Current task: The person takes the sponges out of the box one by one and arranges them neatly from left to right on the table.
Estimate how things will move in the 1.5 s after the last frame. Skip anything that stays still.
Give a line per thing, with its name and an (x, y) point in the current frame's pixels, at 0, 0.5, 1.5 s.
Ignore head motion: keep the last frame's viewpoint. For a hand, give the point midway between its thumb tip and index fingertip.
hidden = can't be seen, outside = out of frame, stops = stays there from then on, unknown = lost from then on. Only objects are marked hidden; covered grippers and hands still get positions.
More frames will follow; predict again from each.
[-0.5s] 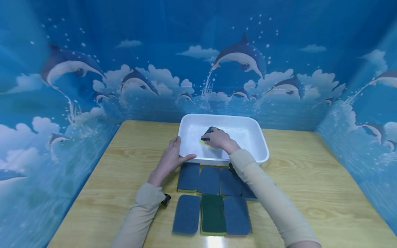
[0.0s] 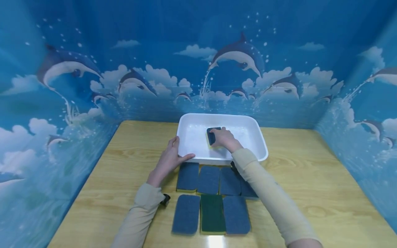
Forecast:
blue and yellow sponge: (214, 136) (217, 137) (267, 200)
right hand: (210, 138) (212, 138) (261, 204)

